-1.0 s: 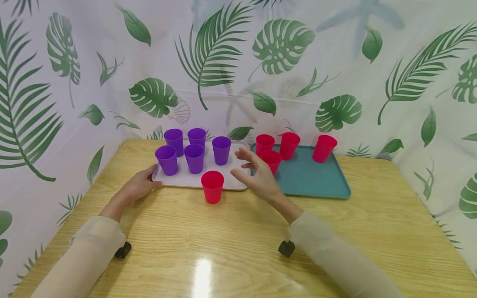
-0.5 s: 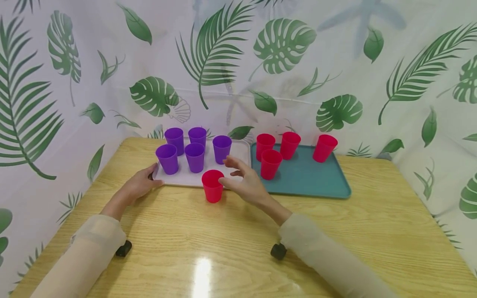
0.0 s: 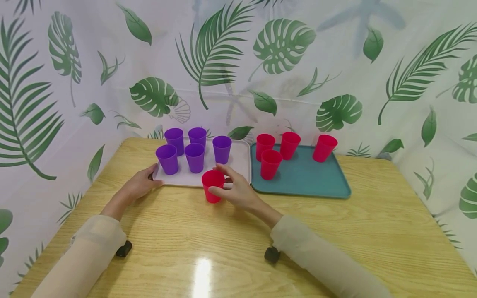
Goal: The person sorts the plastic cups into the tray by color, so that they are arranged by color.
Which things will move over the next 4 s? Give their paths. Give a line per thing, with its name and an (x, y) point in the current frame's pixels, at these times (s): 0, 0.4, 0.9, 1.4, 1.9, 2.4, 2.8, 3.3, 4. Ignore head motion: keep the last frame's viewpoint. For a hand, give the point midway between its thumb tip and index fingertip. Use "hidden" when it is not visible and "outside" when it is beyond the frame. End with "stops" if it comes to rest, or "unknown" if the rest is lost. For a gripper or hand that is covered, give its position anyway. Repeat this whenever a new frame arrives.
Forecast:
red plastic cup: (213, 186) (213, 187) (213, 187) (208, 180) (239, 148) (285, 125) (306, 131) (300, 148) (293, 161)
right hand: (223, 174) (220, 175) (219, 177) (215, 170) (243, 139) (288, 116) (307, 121) (302, 138) (295, 150)

